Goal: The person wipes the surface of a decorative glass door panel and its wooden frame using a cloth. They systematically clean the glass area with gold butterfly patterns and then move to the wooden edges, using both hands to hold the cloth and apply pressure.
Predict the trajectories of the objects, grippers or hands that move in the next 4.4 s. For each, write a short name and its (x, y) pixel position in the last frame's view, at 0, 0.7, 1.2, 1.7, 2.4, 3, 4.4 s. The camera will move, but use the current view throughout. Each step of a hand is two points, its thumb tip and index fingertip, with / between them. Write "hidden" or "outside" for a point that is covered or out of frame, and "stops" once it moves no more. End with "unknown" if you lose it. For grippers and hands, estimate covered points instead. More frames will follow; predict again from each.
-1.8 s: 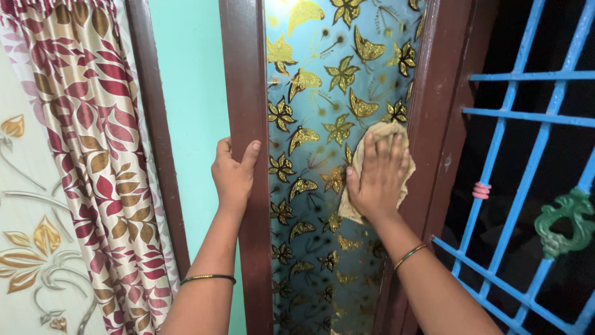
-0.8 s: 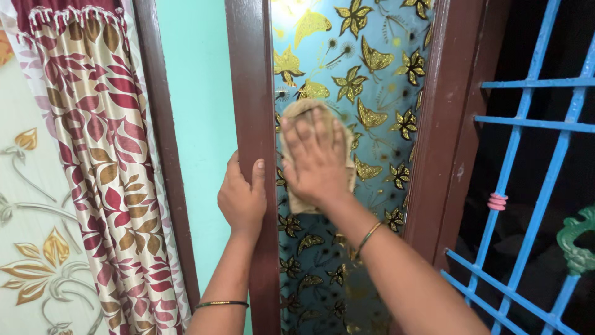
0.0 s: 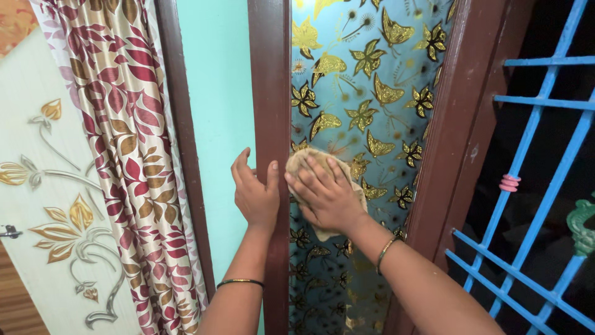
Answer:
beige cleaning cloth: (325, 190) (331, 133) (385, 123) (400, 151) (368, 193) (338, 165) (343, 102)
left hand: (276, 162)/(248, 150) (288, 172)/(265, 144) (286, 174)/(264, 144) (288, 175)/(264, 144) (289, 199)/(265, 172) stops
right hand: (300, 201)/(287, 172) (298, 143)/(297, 101) (350, 121)/(372, 80) (370, 145)/(398, 110) (336, 192)/(352, 161) (307, 173)/(307, 139) (310, 108)/(311, 65)

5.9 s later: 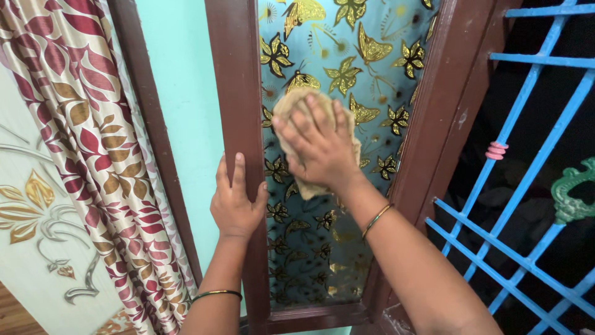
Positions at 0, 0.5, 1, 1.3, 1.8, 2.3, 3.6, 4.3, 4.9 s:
beige cleaning cloth: (316, 140) (381, 122) (374, 174) (372, 183) (335, 161) (299, 182) (367, 157) (367, 212) (350, 207)
left hand: (265, 182)/(238, 152) (266, 182)/(238, 154) (265, 186)/(234, 160) (266, 202)/(230, 177) (264, 204)/(233, 179) (262, 204)/(232, 179) (256, 205)/(227, 181) (253, 222)/(225, 203) (254, 222)/(227, 203)
right hand: (289, 152)/(278, 117) (348, 124)/(373, 80) (348, 174)/(369, 141) (346, 184)/(364, 153) (304, 164)/(321, 129) (275, 192)/(263, 161) (334, 166)/(348, 128) (339, 214)/(361, 188) (322, 207)/(346, 178)

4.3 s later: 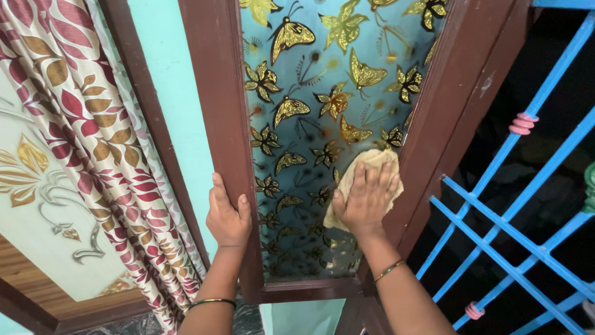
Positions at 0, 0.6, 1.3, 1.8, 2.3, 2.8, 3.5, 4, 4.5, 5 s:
beige cleaning cloth: (366, 188) (348, 182) (287, 194) (351, 189) (372, 186) (372, 165) (369, 168) (369, 170) (323, 168) (287, 205)
left hand: (243, 194)/(213, 174) (245, 194)/(215, 174) (246, 196)/(218, 175) (244, 196)/(216, 174) (242, 195)/(214, 173) (245, 197)/(215, 175) (258, 200)/(217, 177) (258, 200)/(216, 177) (251, 202)/(216, 178) (246, 200)/(215, 177)
right hand: (337, 189)/(362, 161) (318, 181)/(344, 151) (259, 199)/(254, 173) (319, 200)/(321, 169) (344, 193)/(358, 159) (341, 163)/(363, 133) (340, 168)/(362, 137) (340, 168)/(359, 137) (290, 175)/(296, 142) (261, 214)/(253, 192)

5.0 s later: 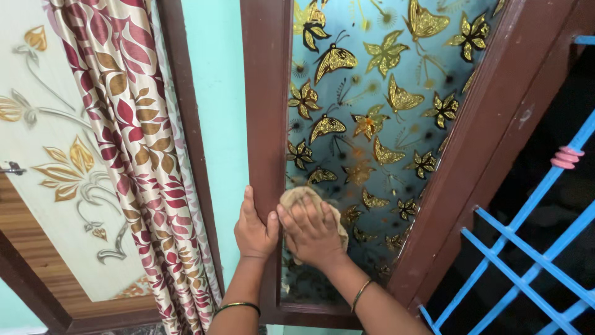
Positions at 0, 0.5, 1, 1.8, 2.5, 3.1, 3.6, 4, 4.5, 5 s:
beige cleaning cloth: (312, 221) (343, 233) (378, 191) (317, 242) (392, 194) (387, 235) (378, 248) (339, 228) (313, 251) (319, 276)
left hand: (273, 213)/(246, 187) (276, 214)/(245, 187) (276, 213)/(246, 187) (271, 211)/(244, 186) (280, 213)/(242, 188) (281, 226)/(244, 204) (268, 229)/(249, 209) stops
right hand: (286, 228)/(281, 205) (322, 245)/(308, 221) (342, 198)/(361, 164) (293, 251)/(283, 229) (355, 193)/(383, 165) (357, 234)/(379, 212) (348, 246)/(367, 224) (308, 232)/(319, 207) (290, 258)/(282, 238) (306, 287)/(287, 270)

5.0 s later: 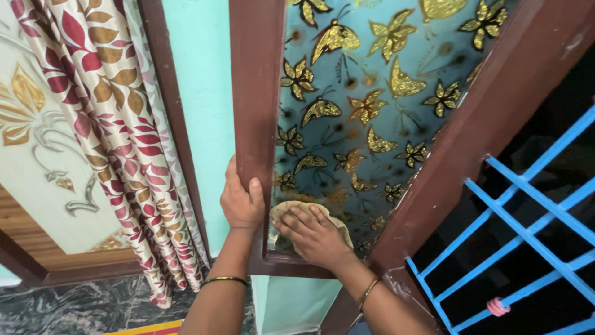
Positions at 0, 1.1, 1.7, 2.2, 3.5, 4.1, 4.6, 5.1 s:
beige cleaning cloth: (311, 226) (369, 210) (356, 225) (318, 199) (311, 239) (359, 236) (325, 211) (301, 237)
left hand: (255, 177)/(234, 152) (255, 176)/(233, 156) (257, 176)/(235, 155) (258, 176)/(235, 154) (275, 182)/(235, 158) (273, 183)/(235, 159) stops
right hand: (296, 237)/(277, 220) (339, 212)/(360, 191) (328, 230)/(341, 207) (290, 207)/(287, 182) (297, 247)/(281, 236) (334, 242)/(342, 219) (299, 219)/(298, 195) (284, 245)/(272, 229)

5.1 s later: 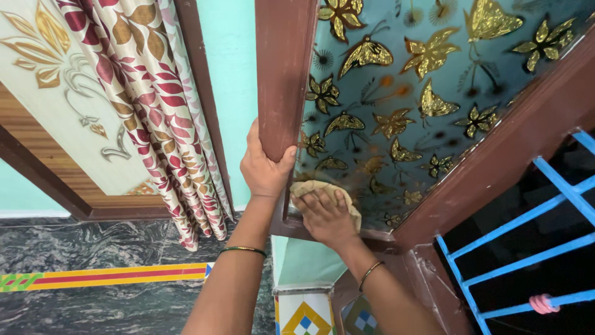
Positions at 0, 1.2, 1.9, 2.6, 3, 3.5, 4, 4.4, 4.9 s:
beige cleaning cloth: (325, 205) (350, 232) (360, 216) (373, 222) (381, 218) (354, 237) (303, 239) (368, 211) (329, 232)
left hand: (297, 145)/(258, 116) (297, 159)/(263, 138) stops
right hand: (307, 212)/(295, 195) (336, 247)/(322, 230) (328, 224)/(343, 198) (348, 227)/(376, 203) (355, 224)/(384, 204) (338, 250)/(352, 226) (319, 245)/(315, 229) (337, 223)/(338, 199) (317, 247)/(305, 229)

